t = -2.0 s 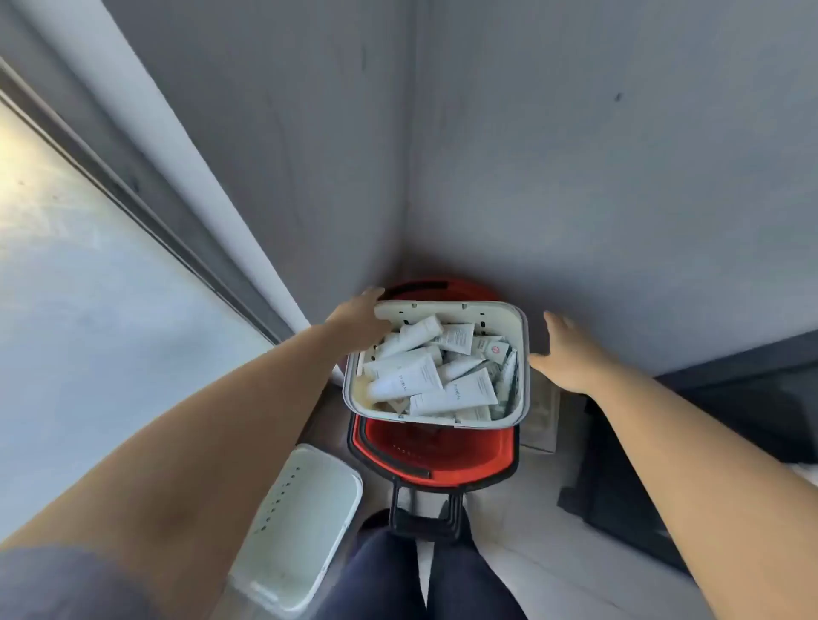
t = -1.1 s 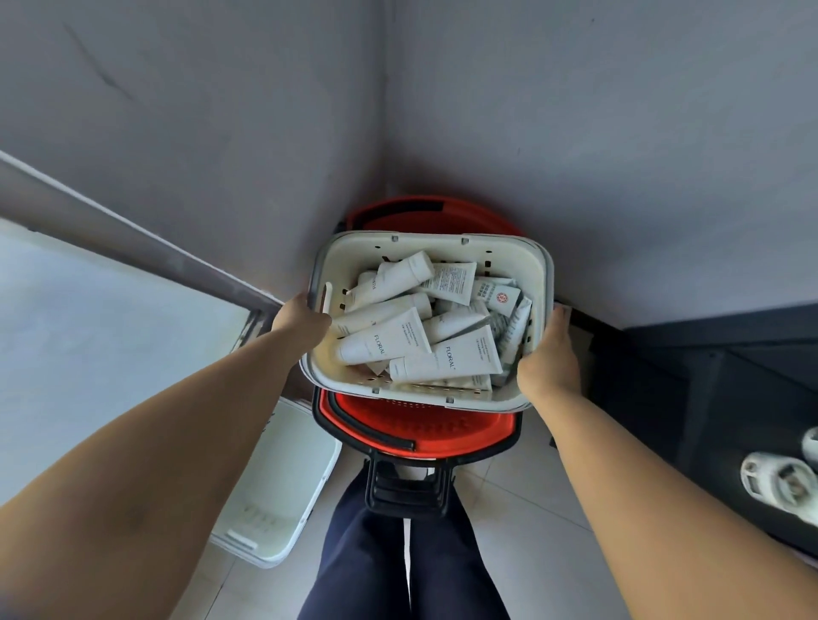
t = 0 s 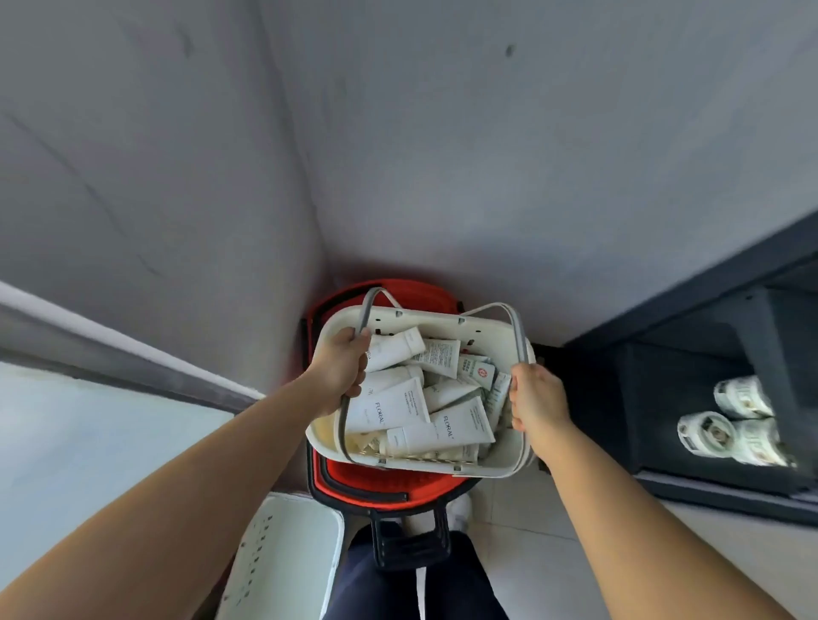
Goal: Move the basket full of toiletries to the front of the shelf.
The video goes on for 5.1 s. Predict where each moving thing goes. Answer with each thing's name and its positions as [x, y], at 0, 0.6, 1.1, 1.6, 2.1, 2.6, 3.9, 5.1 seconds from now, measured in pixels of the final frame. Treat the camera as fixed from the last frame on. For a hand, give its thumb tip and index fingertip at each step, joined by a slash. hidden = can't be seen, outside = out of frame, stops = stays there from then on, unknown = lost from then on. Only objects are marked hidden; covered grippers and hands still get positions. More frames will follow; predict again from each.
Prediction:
cream plastic basket with grey handles: [422, 390] [611, 558] outside outside outside outside outside hidden
left hand: [365, 331]/[360, 349] [546, 432]/[540, 453] outside outside outside outside outside unknown
right hand: [518, 374]/[517, 385] [742, 595]/[742, 614] outside outside outside outside unknown

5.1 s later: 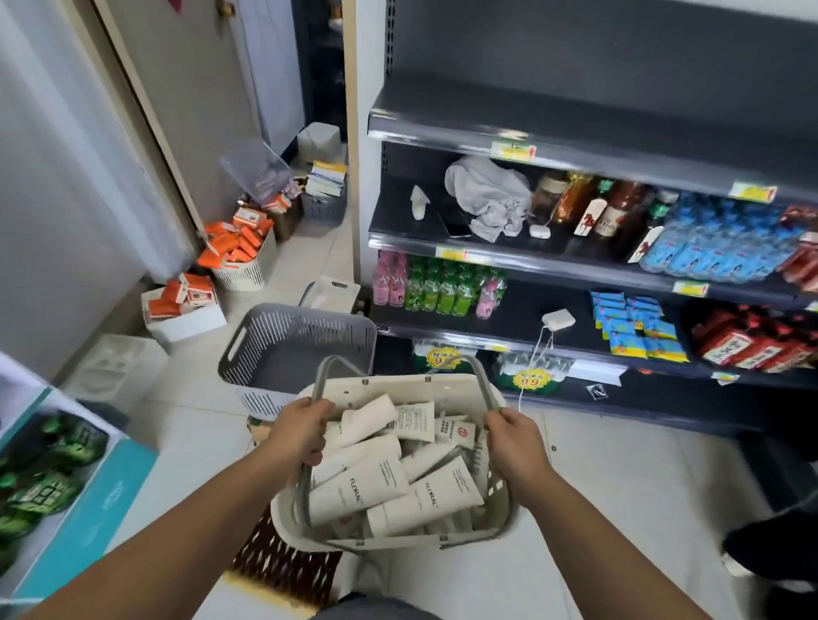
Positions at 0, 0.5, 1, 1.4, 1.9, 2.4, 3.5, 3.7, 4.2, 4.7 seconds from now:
cream plastic basket with grey handles: [395, 460] [358, 327] [338, 276] [319, 282] [304, 269] [301, 267] [293, 272] [293, 278] [290, 291] [292, 291]
left hand: [331, 411]/[328, 415] [291, 309]/[284, 311] [270, 308]/[273, 305] [255, 310]/[258, 307] [246, 298]/[253, 301] [249, 301]/[254, 301] [238, 310]/[239, 307] [237, 325]/[240, 324] [240, 356]/[224, 363] [241, 325]/[222, 325]
right hand: [490, 419]/[483, 432] [421, 278]/[420, 287] [346, 224]/[354, 234] [324, 232]/[333, 234] [308, 224]/[318, 226] [305, 226]/[314, 231] [299, 233]/[307, 231] [301, 235]/[307, 241] [308, 241]/[307, 241] [290, 273]/[281, 270]

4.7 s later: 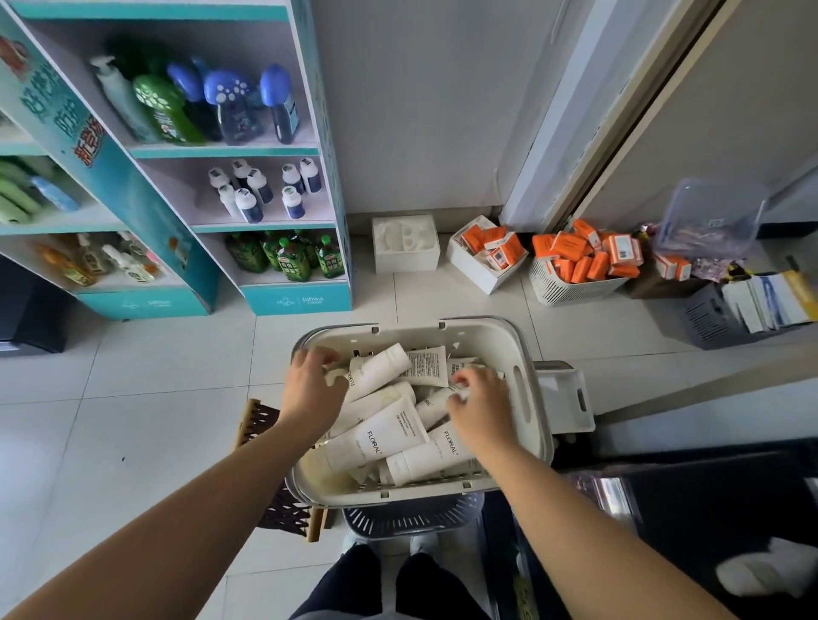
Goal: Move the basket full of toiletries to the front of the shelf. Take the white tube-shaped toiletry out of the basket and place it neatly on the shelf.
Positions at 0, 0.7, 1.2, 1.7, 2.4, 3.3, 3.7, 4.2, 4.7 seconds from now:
white FLORAL cleanser tube: [374, 372] [378, 376] [379, 376] [398, 371] [412, 388] [708, 418] hidden outside outside
white FLORAL cleanser tube: [376, 436] [383, 440] [453, 406] [448, 391] [449, 401] [813, 483] hidden hidden outside
left hand: [339, 378]/[337, 355] [361, 400]/[357, 374] [359, 406]/[353, 385] [396, 364]/[392, 339] [401, 387]/[412, 364] outside unknown
right hand: [454, 394]/[455, 379] [404, 423]/[408, 417] [486, 390]/[489, 385] [468, 365]/[466, 363] [456, 399]/[460, 384] outside unknown

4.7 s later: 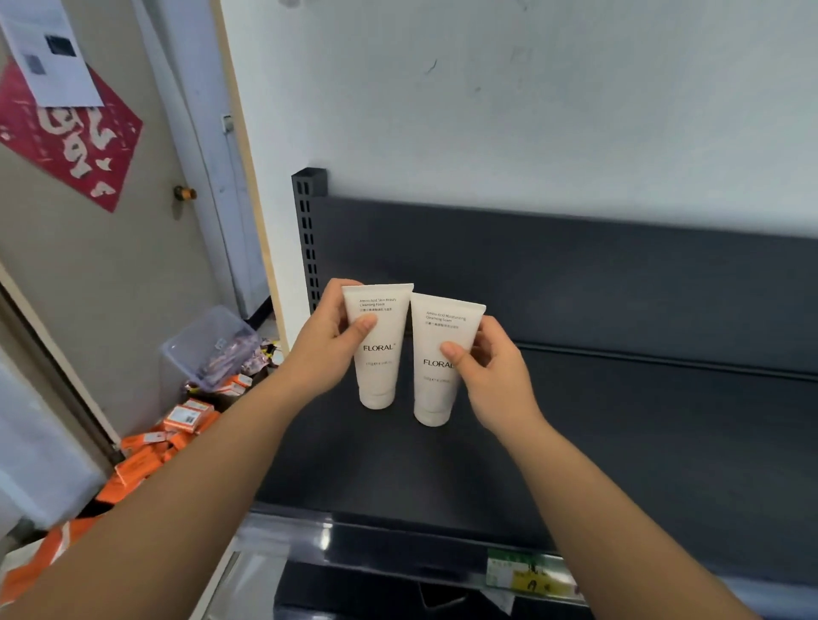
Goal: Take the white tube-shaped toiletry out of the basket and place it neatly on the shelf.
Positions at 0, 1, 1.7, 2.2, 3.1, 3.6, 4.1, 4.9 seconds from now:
white FLORAL cleanser tube: [377, 345] [392, 291] [394, 279] stops
white FLORAL cleanser tube: [441, 359] [459, 298] [456, 288] stops
left hand: [375, 313]/[372, 296] [390, 267]/[387, 258] [344, 404]/[312, 358] outside/[9, 579] outside outside outside outside
right hand: [445, 344]/[451, 324] [456, 296]/[466, 277] [444, 405]/[437, 371] [230, 528]/[228, 452] outside outside outside outside

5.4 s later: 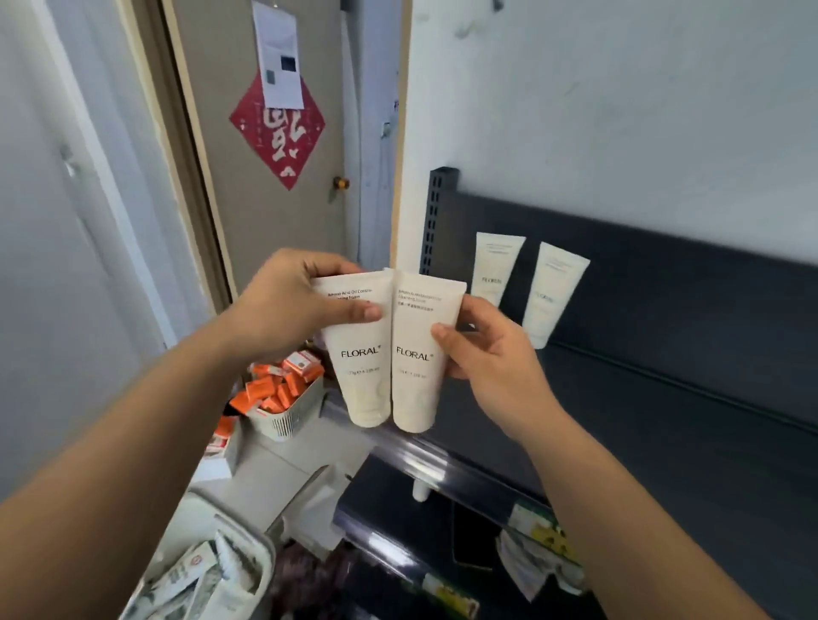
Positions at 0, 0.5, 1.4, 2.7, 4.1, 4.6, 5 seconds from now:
white FLORAL cleanser tube: [359, 348] [472, 341] [483, 296] [488, 276] stops
white FLORAL cleanser tube: [421, 350] [521, 349] [539, 309] [544, 286] stops
white FLORAL cleanser tube: [176, 579] [176, 579] [176, 579] [176, 579] outside outside [68, 590]
white FLORAL cleanser tube: [226, 603] [226, 603] [226, 603] [226, 603] outside outside [145, 612]
left hand: [378, 317]/[372, 296] [501, 317]/[498, 300] [508, 277]/[504, 239] [202, 452]/[154, 405] outside outside/[78, 614] [75, 578]/[73, 565]
right hand: [437, 327]/[431, 302] [535, 334]/[535, 310] [546, 307]/[557, 286] [285, 412]/[292, 384] outside/[220, 583] [195, 603]/[197, 592] [150, 577]/[153, 568]

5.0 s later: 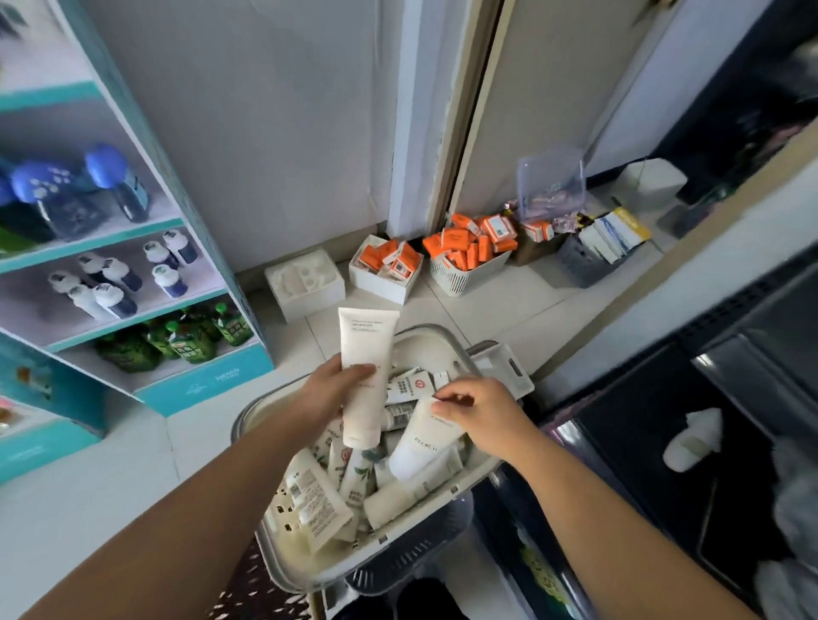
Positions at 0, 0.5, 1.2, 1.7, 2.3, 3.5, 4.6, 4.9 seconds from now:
white FLORAL cleanser tube: [366, 376] [558, 384] outside outside outside outside hidden hidden
white FLORAL cleanser tube: [427, 435] [643, 463] hidden outside outside outside hidden hidden
left hand: [374, 370]/[370, 356] [540, 368]/[542, 331] outside outside outside [662, 396]/[656, 260] [331, 457]/[319, 432] [321, 470]/[272, 452]
right hand: [432, 405]/[430, 396] [627, 366]/[618, 363] unknown

